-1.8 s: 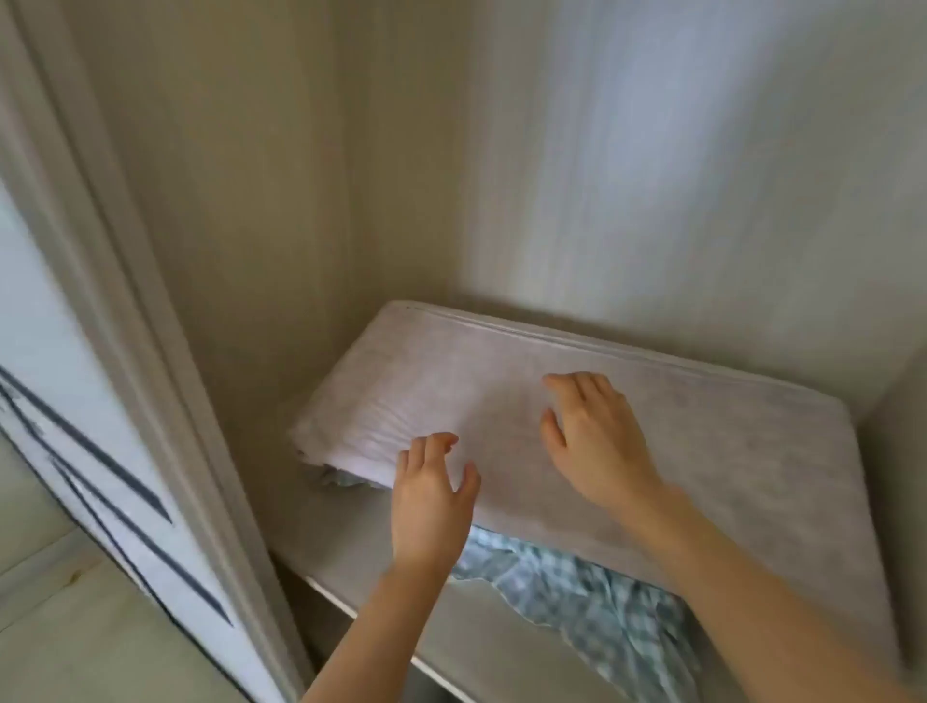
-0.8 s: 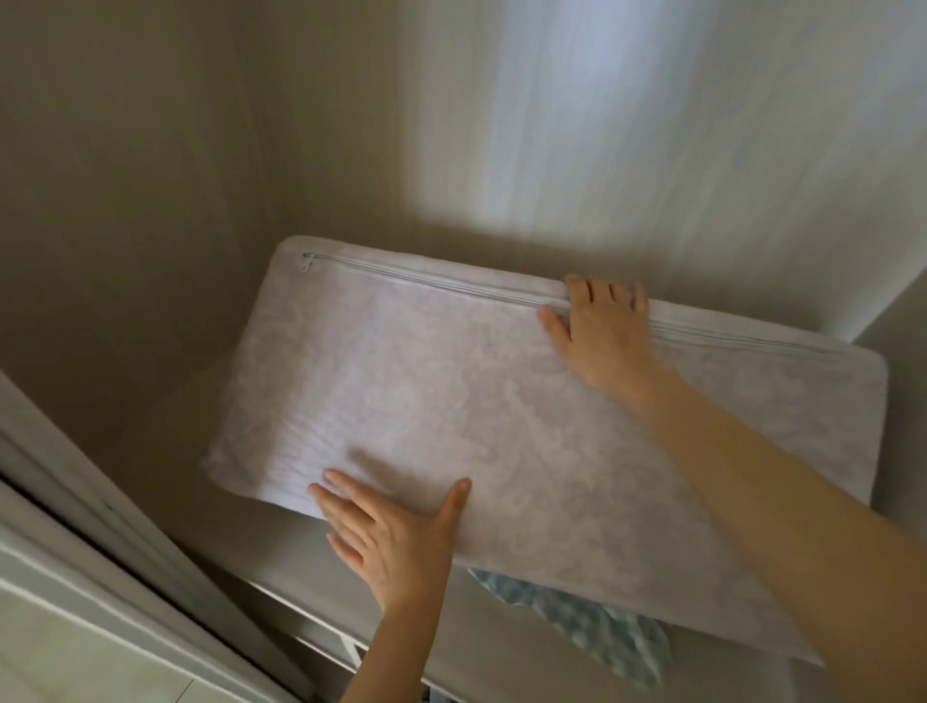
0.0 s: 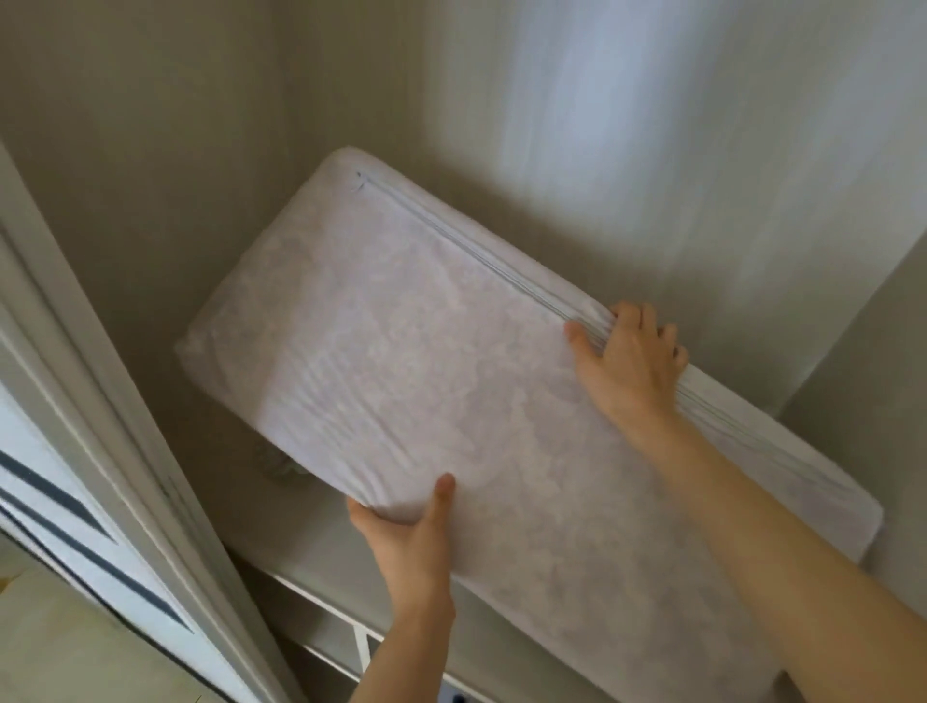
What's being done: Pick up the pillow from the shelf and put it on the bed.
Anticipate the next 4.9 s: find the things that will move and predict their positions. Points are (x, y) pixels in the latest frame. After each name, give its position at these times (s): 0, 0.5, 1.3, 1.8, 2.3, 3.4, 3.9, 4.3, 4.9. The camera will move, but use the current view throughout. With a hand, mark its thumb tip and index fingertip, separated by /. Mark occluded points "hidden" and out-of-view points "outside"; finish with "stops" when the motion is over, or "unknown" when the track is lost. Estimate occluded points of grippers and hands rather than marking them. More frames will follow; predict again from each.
pale mauve pillow with blue quilted panel: (507, 435) (554, 522) outside hidden hidden outside outside outside outside
left hand: (447, 470)/(364, 472) (398, 537)/(305, 503) unknown
right hand: (575, 319)/(617, 316) (701, 411)/(759, 415) outside unknown

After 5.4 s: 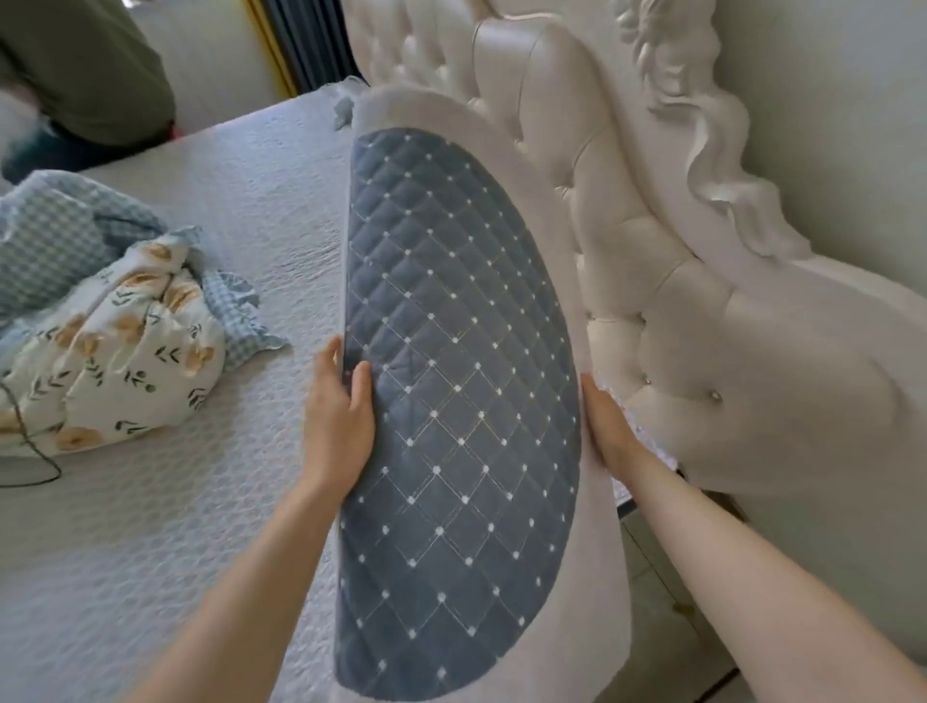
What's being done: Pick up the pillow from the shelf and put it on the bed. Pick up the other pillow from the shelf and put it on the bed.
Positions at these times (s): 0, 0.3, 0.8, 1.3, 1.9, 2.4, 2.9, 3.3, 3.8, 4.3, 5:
pale mauve pillow with blue quilted panel: (471, 384) (468, 421) (487, 378) (490, 361) (491, 355) (496, 340) (496, 340) (496, 340) hidden hidden hidden
left hand: (367, 358)/(342, 334) (420, 398)/(356, 371) (431, 349)/(392, 340) (479, 379)/(433, 374) (484, 392)/(450, 390) (446, 429)/(451, 422) (286, 690)/(293, 667) outside outside outside unknown
right hand: (582, 369)/(562, 382) (551, 373)/(557, 390) (540, 308)/(553, 296) (539, 349)/(547, 324) (552, 382)/(560, 353) (507, 419)/(504, 389) (336, 577)/(318, 539) outside outside outside unknown

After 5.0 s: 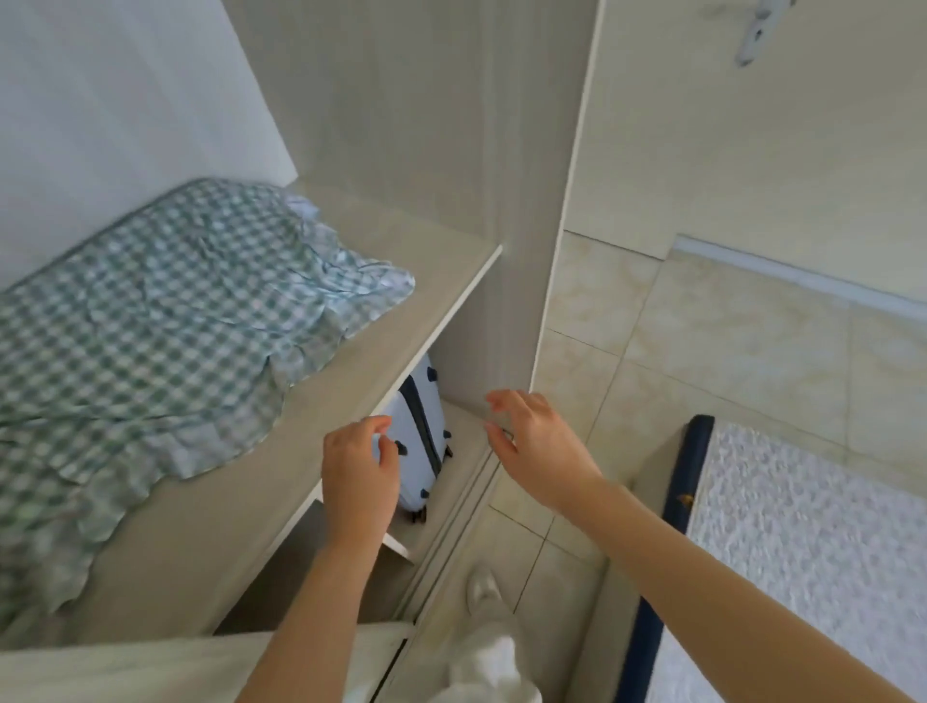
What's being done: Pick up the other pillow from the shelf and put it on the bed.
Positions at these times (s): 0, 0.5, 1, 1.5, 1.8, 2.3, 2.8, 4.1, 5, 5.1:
floral pillow with gingham back and ruffle: (145, 355) (145, 355) (145, 355) (145, 355) (157, 349) (165, 327) (221, 305) (328, 358) (372, 388) (376, 394)
left hand: (385, 437)/(391, 419) (312, 377)/(311, 354) (269, 363)/(222, 325) (254, 365)/(189, 319) (239, 374)/(202, 338) (177, 292)/(155, 271) (154, 164)/(158, 186) (231, 377)/(185, 415) (349, 372)/(300, 425) (384, 368)/(332, 422)
right hand: (492, 420)/(489, 394) (361, 302)/(356, 283) (315, 274)/(283, 244) (324, 295)/(282, 237) (318, 278)/(291, 256) (290, 213)/(251, 174) (212, 187)/(181, 137) (328, 260)/(342, 259) (383, 275)/(384, 275) (399, 280)/(396, 279)

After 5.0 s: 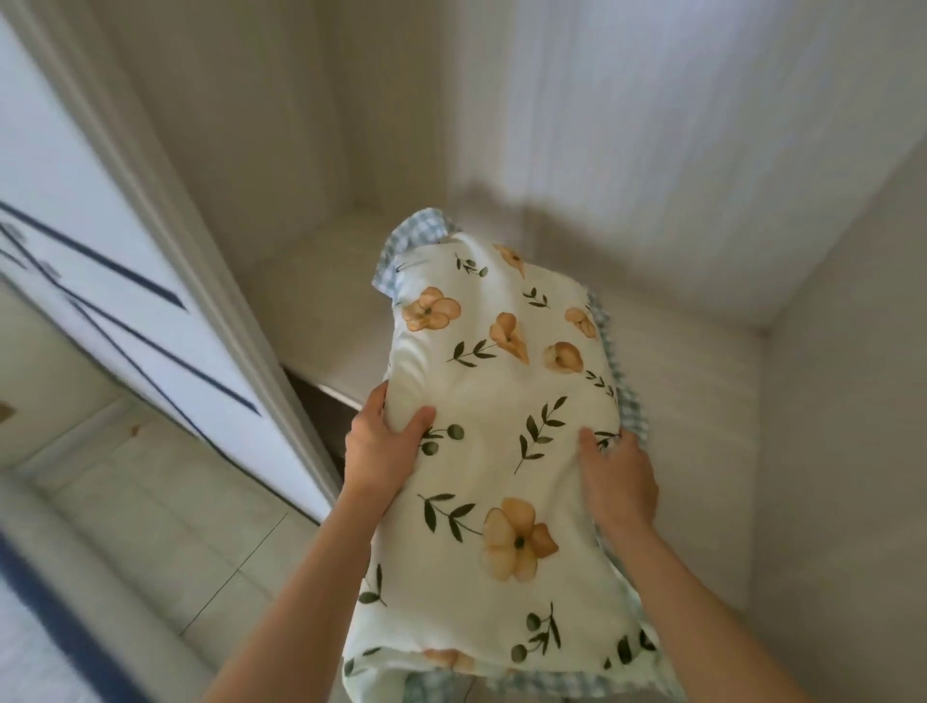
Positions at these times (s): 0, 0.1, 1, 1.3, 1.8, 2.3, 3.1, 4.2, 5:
floral pillow with gingham back and ruffle: (500, 457) (491, 469) outside outside outside outside outside outside outside
left hand: (433, 404)/(394, 381) (421, 428)/(379, 398) outside outside outside outside outside outside outside
right hand: (588, 427)/(610, 434) (583, 444)/(605, 448) outside/(285, 630) outside outside/(24, 645) outside outside outside outside

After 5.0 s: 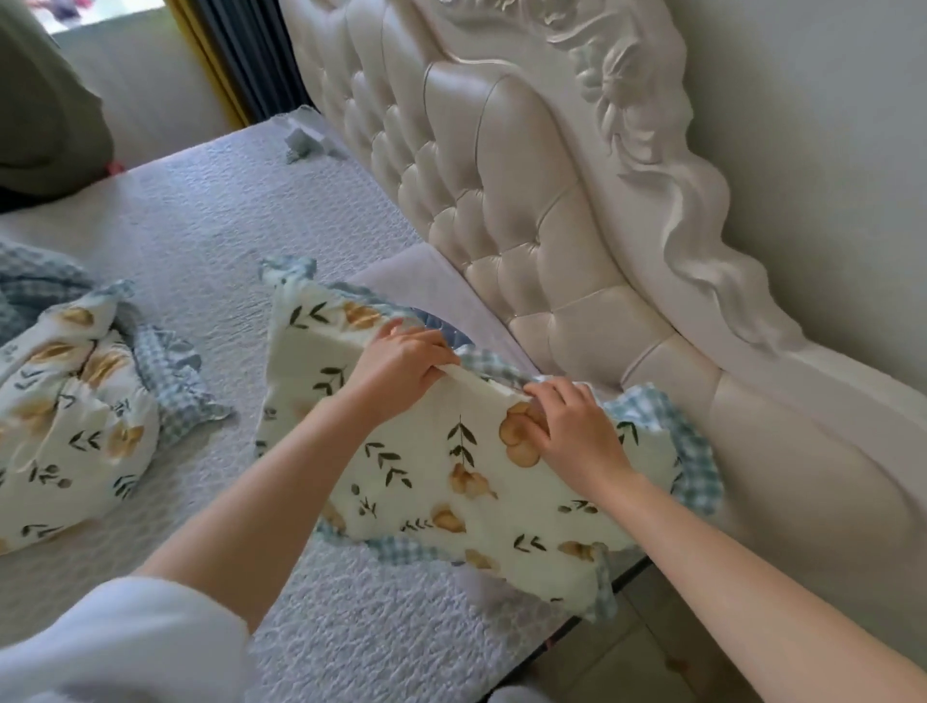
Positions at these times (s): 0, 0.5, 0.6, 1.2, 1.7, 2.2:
floral pillow with gingham back and ruffle: (449, 442) (467, 407) (466, 407) (457, 359) (452, 360) (449, 365)
left hand: (444, 363)/(455, 357) (435, 441)/(403, 461) (445, 446)/(418, 465) (429, 403)/(392, 390) (459, 430)/(398, 428) (456, 454)/(410, 438)
right hand: (517, 416)/(529, 381) (543, 402)/(561, 373) (533, 400)/(561, 372) (517, 365)/(543, 326) (517, 388)/(539, 345) (539, 393)/(551, 357)

